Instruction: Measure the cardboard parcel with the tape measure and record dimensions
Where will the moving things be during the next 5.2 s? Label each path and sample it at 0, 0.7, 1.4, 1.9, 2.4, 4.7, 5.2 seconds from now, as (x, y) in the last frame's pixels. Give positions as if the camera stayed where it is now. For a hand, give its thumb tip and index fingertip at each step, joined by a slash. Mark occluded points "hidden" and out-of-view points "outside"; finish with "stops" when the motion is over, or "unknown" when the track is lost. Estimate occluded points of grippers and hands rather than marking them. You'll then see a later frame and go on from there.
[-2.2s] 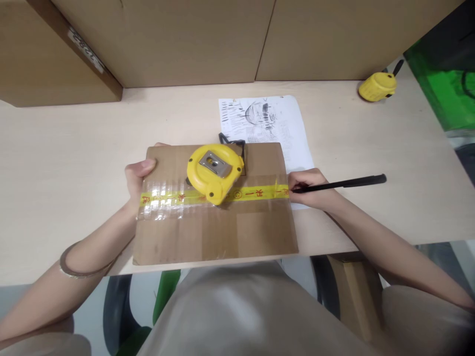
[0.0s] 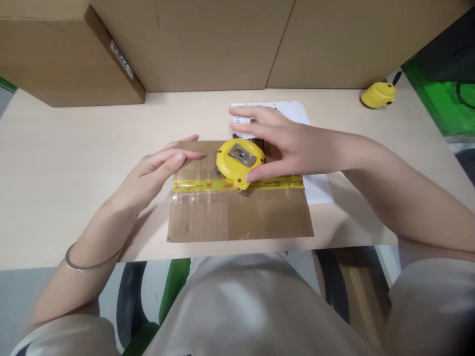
small cardboard parcel with yellow tape: (240, 190) (240, 191) (239, 192) (235, 201) (244, 189) hidden hidden
yellow tape measure with metal clip: (240, 161) (203, 160) (320, 142) (278, 177) (284, 186) (179, 150) (192, 147)
right hand: (253, 181)/(229, 140) (195, 183)/(193, 151) (292, 168)/(301, 148) (238, 216)/(231, 180) (266, 203)/(271, 185) (179, 188)/(211, 145) unknown

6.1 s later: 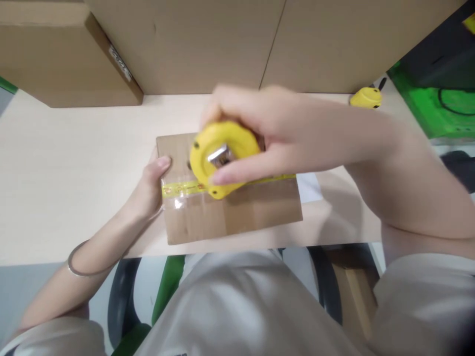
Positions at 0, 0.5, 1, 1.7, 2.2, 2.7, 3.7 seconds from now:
small cardboard parcel with yellow tape: (230, 190) (223, 177) (215, 179) (206, 182) stops
yellow tape measure with metal clip: (224, 158) (205, 174) stops
black pen: hidden hidden (313, 161) (320, 186) (322, 184) stops
right hand: (208, 186)/(219, 165) (278, 144)/(300, 161) (279, 188)/(290, 187) (273, 201)/(285, 201) (273, 201)/(286, 201) (274, 201)/(287, 200) (279, 199)/(290, 201)

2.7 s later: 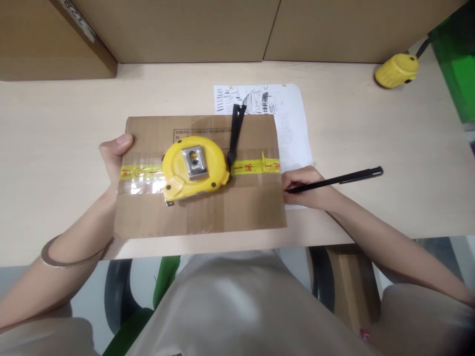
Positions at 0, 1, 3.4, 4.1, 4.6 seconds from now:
small cardboard parcel with yellow tape: (200, 175) (201, 174) (235, 184) (235, 187) (215, 189)
yellow tape measure with metal clip: (194, 168) (194, 168) (303, 154) (225, 161) (319, 237)
left hand: (134, 134)/(163, 123) (129, 133)/(151, 131) (166, 171)/(177, 155) (151, 154)/(171, 153) (218, 288)/(226, 250)
right hand: (274, 198)/(289, 198) (280, 196)/(293, 199) (265, 178)/(267, 151) (200, 193)/(198, 154) (287, 241)/(274, 247)

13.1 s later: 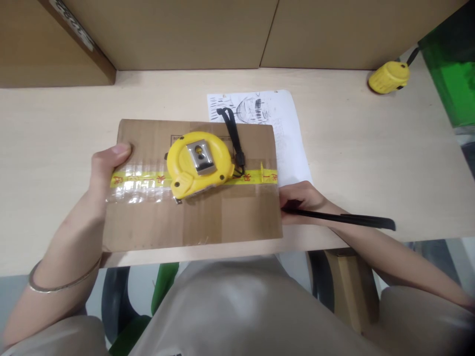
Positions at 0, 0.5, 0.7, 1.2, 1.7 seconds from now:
small cardboard parcel with yellow tape: (194, 185) (203, 194) (220, 203) (227, 204) (229, 206)
yellow tape measure with metal clip: (200, 163) (200, 163) (200, 163) (232, 186) (181, 170)
black pen: hidden (311, 159) (278, 140) hidden hidden
white paper sheet with scribbles: (278, 129) (278, 129) (264, 125) (239, 117) (239, 117)
left hand: (127, 144)/(132, 159) (142, 153)/(137, 166) (157, 158)/(168, 168) (160, 168)/(172, 155) (144, 162)/(164, 163)

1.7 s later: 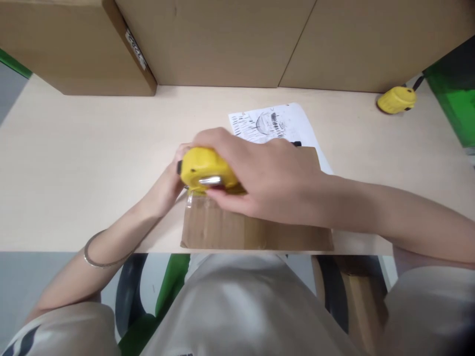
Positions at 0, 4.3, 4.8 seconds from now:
small cardboard parcel with yellow tape: (257, 203) (270, 176) (271, 163)
yellow tape measure with metal clip: (208, 170) (248, 128) (228, 101)
left hand: (189, 158)/(201, 160) (214, 217)/(187, 149) (213, 218)/(194, 155)
right hand: (209, 192)/(193, 152) (250, 167)/(263, 133) unknown

